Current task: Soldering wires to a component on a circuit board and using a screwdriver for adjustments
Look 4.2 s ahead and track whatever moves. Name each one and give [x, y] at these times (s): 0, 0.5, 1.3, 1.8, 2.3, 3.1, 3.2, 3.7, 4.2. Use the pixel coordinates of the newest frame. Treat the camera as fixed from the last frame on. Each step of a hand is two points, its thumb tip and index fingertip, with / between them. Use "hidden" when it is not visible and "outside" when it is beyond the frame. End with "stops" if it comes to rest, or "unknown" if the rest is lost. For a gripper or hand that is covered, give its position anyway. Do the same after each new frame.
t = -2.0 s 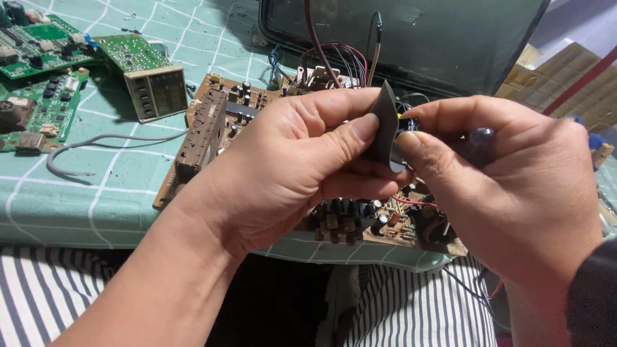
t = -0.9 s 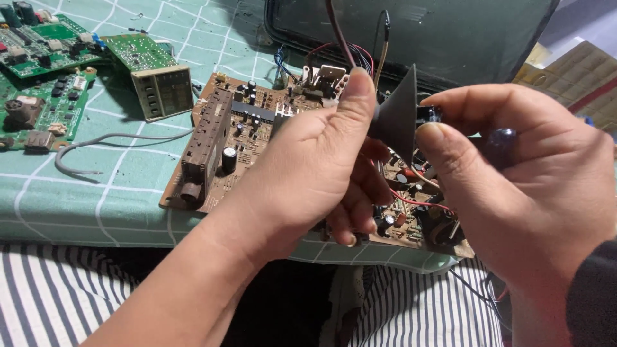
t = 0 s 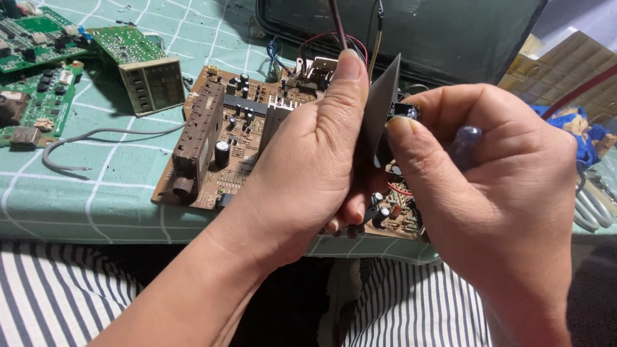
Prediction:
grey rubber anode cap with black component: [384, 111] [386, 108] [389, 97] [364, 86] [351, 94] [331, 82] [331, 82] [329, 79] [335, 82]
screwdriver with red and clear handle: [467, 144] [472, 141] [483, 137] hidden hidden [491, 78] [489, 71] [500, 88] [502, 69]
left hand: [358, 56]/[378, 162] [358, 48]/[381, 151] [427, 131]/[396, 56] [350, 74]/[369, 42] [321, 64]/[351, 44] [372, 98]/[354, 51] [370, 97]/[353, 52] [366, 94]/[353, 50] [366, 93]/[364, 57]
right hand: [399, 121]/[410, 116] [402, 120]/[410, 110] [417, 119]/[422, 99] unknown

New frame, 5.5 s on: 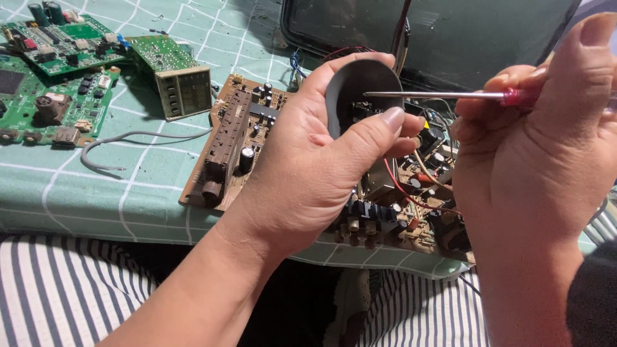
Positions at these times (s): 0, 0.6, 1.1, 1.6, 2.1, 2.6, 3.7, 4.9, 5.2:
grey rubber anode cap with black component: [362, 96] [362, 97] [366, 103] [367, 106] [367, 107] [366, 104] [369, 107] [379, 115] [378, 116]
screwdriver with red and clear handle: [501, 96] [494, 106] [504, 114] [501, 127] [494, 133] [520, 125] [502, 121] [499, 131] [498, 133]
left hand: [395, 114]/[388, 68] [397, 115]/[387, 62] [398, 123]/[389, 65] [406, 131]/[391, 65] [399, 134]/[389, 67] [402, 129]/[390, 61] [405, 133]/[391, 62] [400, 147]/[397, 76] [401, 146]/[398, 75]
right hand: [595, 32]/[528, 91] [581, 43]/[522, 101] [586, 57]/[521, 111] [586, 65]/[516, 122] [581, 67]/[509, 127] [604, 75]/[542, 124] [596, 65]/[522, 112] [579, 72]/[525, 125] [567, 100]/[518, 111]

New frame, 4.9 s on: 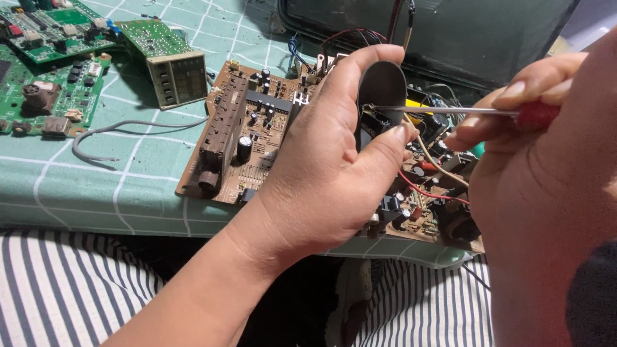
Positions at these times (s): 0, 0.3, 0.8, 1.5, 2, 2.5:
grey rubber anode cap with black component: [381, 99] [380, 100] [359, 95] [374, 95] [383, 87] [388, 89]
screwdriver with red and clear handle: [511, 114] [509, 117] [602, 84] [457, 143] stops
left hand: [403, 133]/[400, 56] [405, 132]/[401, 56] [393, 95]/[384, 63] [411, 114]/[392, 63] [428, 100]/[396, 65] [434, 104]/[400, 65]
right hand: [601, 47]/[537, 107] [584, 79]/[529, 93] [563, 153]/[564, 130] [496, 143]/[492, 130] [498, 119]/[488, 116] [476, 169]/[486, 172]

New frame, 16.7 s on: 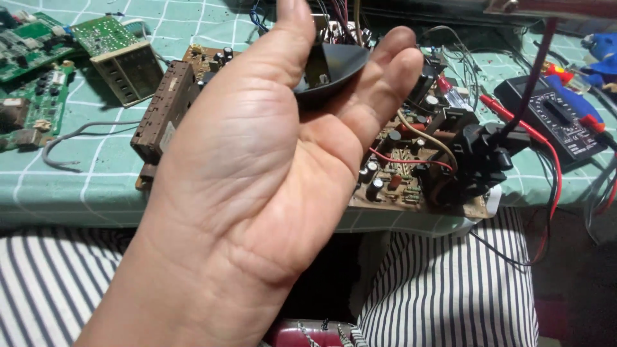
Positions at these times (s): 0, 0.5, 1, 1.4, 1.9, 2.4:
grey rubber anode cap with black component: [328, 73] [360, 109] [396, 108] [410, 97] [436, 103] [437, 117]
green-handled soldering iron: hidden hidden hidden outside outside [533, 28]
left hand: outside/[336, 9] [355, 34]/[355, 52] [392, 10]/[394, 21] [413, 49]/[424, 36] [442, 84]/[445, 61] [434, 68]/[450, 58]

